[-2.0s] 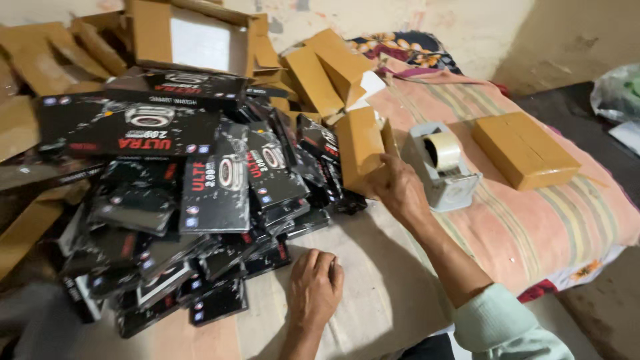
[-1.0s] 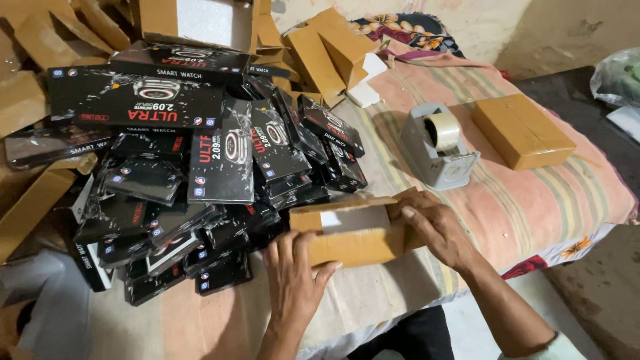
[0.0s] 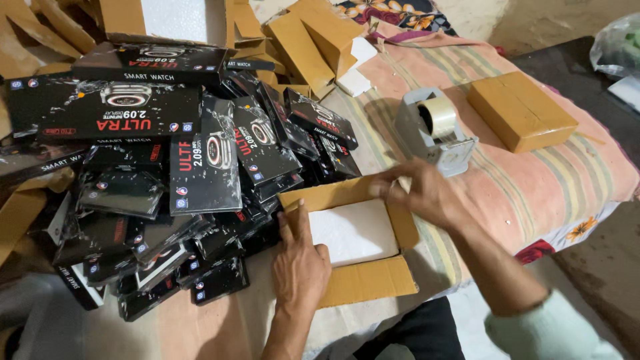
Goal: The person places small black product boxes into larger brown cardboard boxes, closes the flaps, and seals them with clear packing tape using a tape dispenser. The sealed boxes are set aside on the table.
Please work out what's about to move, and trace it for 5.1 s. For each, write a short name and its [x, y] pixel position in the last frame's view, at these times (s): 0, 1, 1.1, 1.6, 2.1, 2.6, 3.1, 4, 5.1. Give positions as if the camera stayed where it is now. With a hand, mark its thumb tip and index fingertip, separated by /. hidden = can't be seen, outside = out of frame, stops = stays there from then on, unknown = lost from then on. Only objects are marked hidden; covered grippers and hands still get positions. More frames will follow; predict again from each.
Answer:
black smartwatch box: [321, 118] [316, 120] [324, 129] [414, 74] [376, 216] [347, 213] [359, 214] [363, 222] [354, 235]
left hand: [317, 246]/[298, 201] [308, 247]/[303, 199] [308, 244]/[303, 198] [313, 233]/[303, 192] [314, 239]/[300, 196] [313, 239]/[298, 205] [355, 246]/[321, 199] [363, 250]/[328, 208] [336, 221]/[310, 206]
right hand: [378, 192]/[382, 175] [300, 109]/[288, 103] [308, 113]/[296, 109] [448, 67]/[471, 40] [397, 183]/[409, 182] [375, 232]/[376, 167] [385, 236]/[390, 168] [410, 231]/[401, 208] [386, 301]/[377, 249]

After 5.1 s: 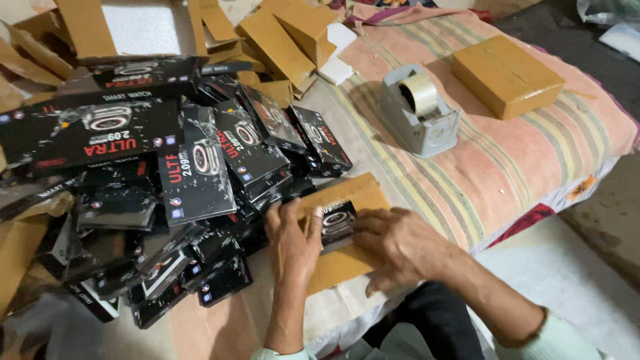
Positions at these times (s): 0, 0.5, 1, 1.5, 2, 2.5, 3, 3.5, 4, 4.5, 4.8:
brown cardboard box: [338, 230] [335, 216] [328, 218] [329, 212] [328, 214] [326, 215] [329, 218] [325, 215] stops
black smartwatch box: [336, 223] [333, 207] hidden hidden hidden hidden hidden hidden hidden hidden hidden
left hand: [320, 212]/[295, 201] [314, 209]/[304, 210] [406, 229]/[383, 162] [421, 194]/[418, 144] [429, 192]/[421, 141] [424, 191]/[414, 149] [419, 178]/[409, 141] [348, 244]/[289, 215] stops
right hand: [375, 283]/[361, 235] [354, 211]/[374, 165] [446, 141]/[448, 138] [426, 107]/[441, 114] [438, 116]/[445, 129] [439, 127]/[440, 138] [449, 164]/[450, 172] [351, 208]/[327, 161] [330, 215]/[310, 177] [331, 211]/[336, 180] [349, 187]/[355, 141]

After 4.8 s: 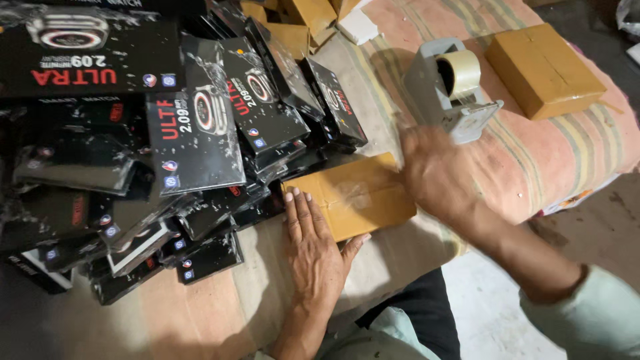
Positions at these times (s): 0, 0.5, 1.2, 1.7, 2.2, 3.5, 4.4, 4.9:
left hand: [368, 232]/[307, 195] [349, 246]/[303, 195] [349, 178]/[332, 178] [345, 172]/[329, 177] [341, 172]/[332, 175] [359, 240]/[346, 193] [355, 194]/[337, 162] [352, 186]/[318, 175]
right hand: [382, 171]/[402, 117] [329, 238]/[337, 173] [353, 175]/[371, 163] [357, 170]/[380, 162] [346, 174]/[351, 168] [358, 230]/[360, 178] [356, 184]/[367, 157] [363, 179]/[394, 158]

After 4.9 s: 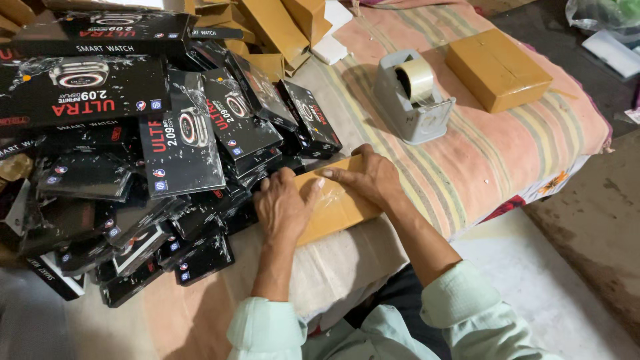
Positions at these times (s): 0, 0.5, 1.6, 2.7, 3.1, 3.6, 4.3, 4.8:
brown cardboard box: [330, 198] [321, 200] [333, 214] [334, 218] [409, 204] [469, 97] [456, 79] [463, 87]
left hand: [320, 184]/[291, 179] [325, 233]/[300, 198] [311, 182]/[307, 185] [313, 227]/[281, 211] [290, 232]/[305, 213] [325, 235]/[325, 226] [328, 239]/[328, 236] [317, 206]/[311, 218]
right hand: [329, 178]/[359, 158] [362, 184]/[368, 173] [312, 177]/[324, 181] [369, 208]/[381, 181] [467, 198]/[456, 177] [515, 110]/[500, 104] [472, 95]/[502, 107] [326, 138]/[341, 125]

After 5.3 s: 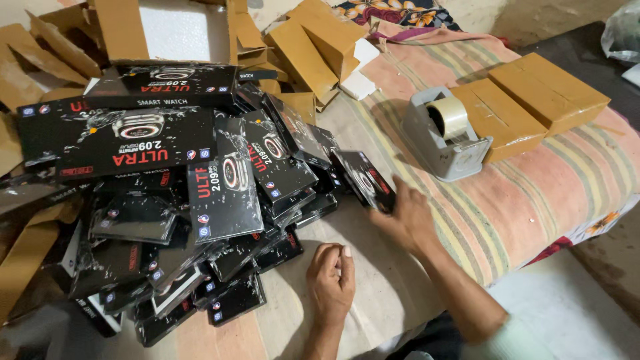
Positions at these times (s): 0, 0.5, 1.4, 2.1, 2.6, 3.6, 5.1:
black smartwatch box: [366, 181] [355, 252] [352, 255] [346, 285] [315, 303] [375, 318] [387, 253]
brown cardboard box: [330, 33] [330, 33] [318, 30] [440, 220] [401, 237] [401, 232] [397, 250]
left hand: [348, 250]/[345, 250] [395, 271]/[370, 237] [366, 251]/[360, 242] [387, 301]/[351, 242] [375, 277]/[349, 245] [327, 225]/[326, 211] [332, 268]/[328, 254]
right hand: [373, 214]/[399, 177] [392, 240]/[370, 199] [347, 36]/[348, 35] [518, 215]/[511, 207] [465, 239]/[447, 230] [362, 359]/[348, 323] [392, 297]/[396, 233]

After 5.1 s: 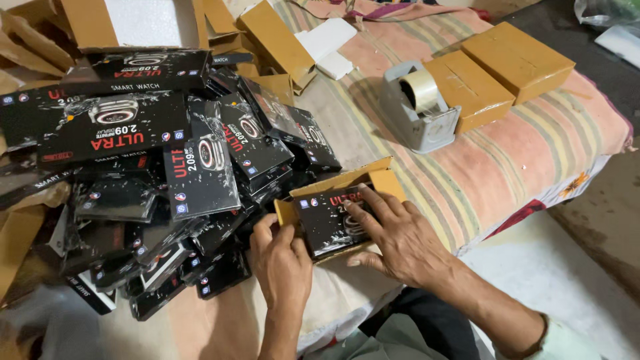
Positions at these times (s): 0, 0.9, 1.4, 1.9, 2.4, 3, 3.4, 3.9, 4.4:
black smartwatch box: [337, 217] [351, 214] hidden hidden hidden hidden hidden hidden hidden
brown cardboard box: [340, 210] [346, 212] [357, 207] [338, 197] [332, 197] [327, 202] [324, 202] [325, 201] [345, 200]
left hand: [296, 238]/[292, 225] [340, 258]/[322, 230] [363, 223]/[327, 188] [381, 215]/[357, 168] [425, 186]/[427, 126] [423, 180]/[425, 131] [424, 181]/[418, 141] [425, 170]/[418, 134] [355, 226]/[317, 187]
right hand: [349, 260]/[353, 200] [381, 247]/[380, 213] [398, 200]/[404, 172] [391, 169]/[392, 150] [432, 95]/[449, 77] [437, 113]/[451, 105] [437, 125]/[448, 122] [428, 130]/[437, 134] [421, 169]/[425, 144]

